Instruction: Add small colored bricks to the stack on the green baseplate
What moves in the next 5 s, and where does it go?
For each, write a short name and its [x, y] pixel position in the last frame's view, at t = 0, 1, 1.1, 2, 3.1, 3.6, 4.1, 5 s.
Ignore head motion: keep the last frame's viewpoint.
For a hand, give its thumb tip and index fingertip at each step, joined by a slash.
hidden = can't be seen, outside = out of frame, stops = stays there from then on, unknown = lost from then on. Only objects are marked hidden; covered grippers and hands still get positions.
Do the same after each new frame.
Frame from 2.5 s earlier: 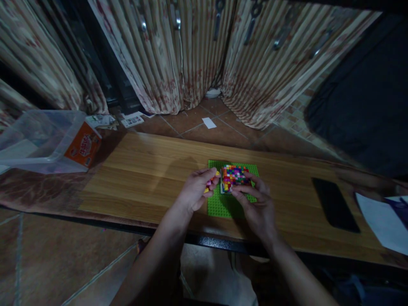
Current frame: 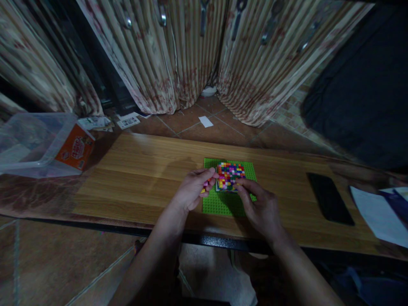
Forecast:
handful of small colored bricks: [206, 186] [207, 190] [208, 190] [209, 188] [212, 191] [215, 195] [218, 194] [208, 192]
small orange brick: hidden hidden hidden [212, 181] [213, 187] [227, 179] [229, 182] [239, 182]
left hand: [219, 170]/[218, 178] [220, 174]/[219, 182] [221, 174]/[219, 183] [215, 169]/[219, 180] [221, 177]/[223, 182] [229, 178]/[225, 187] [229, 179]/[224, 191] [223, 177]/[221, 187]
right hand: [239, 189]/[235, 184] [229, 188]/[229, 185] [229, 187]/[229, 185] [229, 190]/[227, 181] [221, 188]/[219, 186] [232, 184]/[226, 177] [232, 180]/[229, 187] [243, 184]/[241, 185]

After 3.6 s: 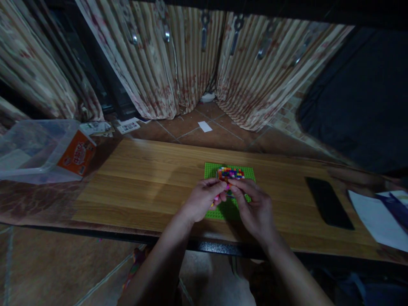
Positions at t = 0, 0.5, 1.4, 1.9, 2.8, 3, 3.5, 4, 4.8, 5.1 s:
handful of small colored bricks: [216, 200] [219, 199] [209, 197] [204, 192] [211, 196] [213, 197] [214, 200] [208, 194] [206, 190] [205, 189]
small orange brick: [228, 184] [229, 187] [239, 187] [230, 190] hidden hidden hidden hidden hidden hidden
small magenta brick: hidden hidden [223, 186] [214, 180] [222, 183] [225, 185] [237, 188] [236, 188] hidden hidden
left hand: [229, 183]/[226, 192] [230, 184]/[225, 196] [224, 183]/[221, 192] [216, 178]/[214, 184] [224, 182]/[219, 190] [228, 185]/[224, 191] [228, 185]/[229, 193] [221, 180]/[222, 184] [210, 173]/[216, 182] [211, 178]/[217, 182]
right hand: [233, 189]/[226, 183] [232, 185]/[230, 192] [243, 189]/[242, 189] [233, 192]/[232, 192] [232, 190]/[230, 191] [237, 188]/[233, 183] [241, 189]/[238, 187] [238, 193]/[236, 192] [242, 188]/[240, 189] [239, 189]/[238, 191]

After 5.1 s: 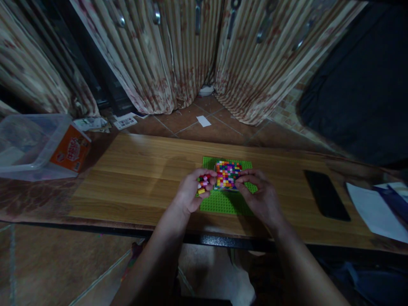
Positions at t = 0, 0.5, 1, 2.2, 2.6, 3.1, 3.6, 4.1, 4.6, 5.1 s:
handful of small colored bricks: [203, 184] [205, 187] [211, 192] [219, 197] [218, 199] [206, 189] [207, 190] [209, 191] [213, 194] [219, 198]
small red brick: [206, 178] [215, 176] [223, 176] [233, 181] [235, 184] [237, 183] [235, 183] hidden hidden hidden
small pink brick: hidden hidden hidden hidden hidden hidden hidden [219, 175] [225, 179] [231, 183]
long yellow brick: [201, 191] [203, 193] [208, 198] [215, 202] [214, 205] [203, 195] [204, 196] [206, 196] [209, 200] [214, 204]
left hand: [209, 173]/[215, 176] [213, 177]/[217, 178] [223, 176]/[226, 178] [233, 179]/[231, 190] [234, 182]/[230, 192] [218, 173]/[218, 179] [219, 175]/[218, 179] [221, 174]/[219, 182] [228, 179]/[225, 185] [235, 184]/[230, 192]
right hand: [237, 183]/[236, 185] [235, 182]/[235, 186] [234, 182]/[234, 184] [236, 184]/[233, 181] [238, 186]/[235, 185] [238, 188]/[238, 185] [236, 185]/[238, 186] [236, 186]/[236, 188] [244, 182]/[241, 178] [234, 187]/[231, 186]

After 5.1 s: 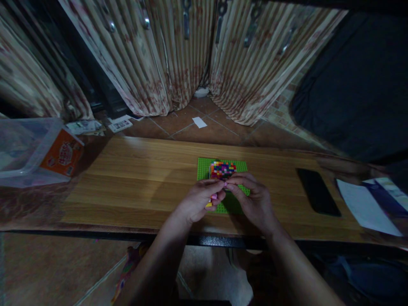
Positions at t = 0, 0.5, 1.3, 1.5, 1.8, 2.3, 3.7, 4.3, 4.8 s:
handful of small colored bricks: [213, 199] [199, 188] [200, 189] [200, 189] [201, 188] [199, 186] stops
small pink brick: [225, 184] [237, 183] [235, 185] [235, 185] [234, 185] hidden hidden hidden hidden
long yellow brick: [208, 205] [196, 195] [198, 195] [197, 195] [198, 195] [199, 192] [240, 183] [237, 184] [234, 184]
left hand: [228, 184]/[224, 192] [210, 174]/[214, 177] [210, 175]/[214, 177] [209, 174]/[213, 177] [209, 173]/[213, 177] [204, 172]/[209, 173] [200, 172]/[205, 172] stops
right hand: [227, 187]/[225, 186] [240, 183]/[239, 183] [233, 184]/[235, 185] [233, 184]/[236, 185] [233, 184]/[235, 185] [230, 185]/[229, 185] [243, 185]/[241, 186] [240, 183]/[240, 183] [235, 180]/[238, 184]

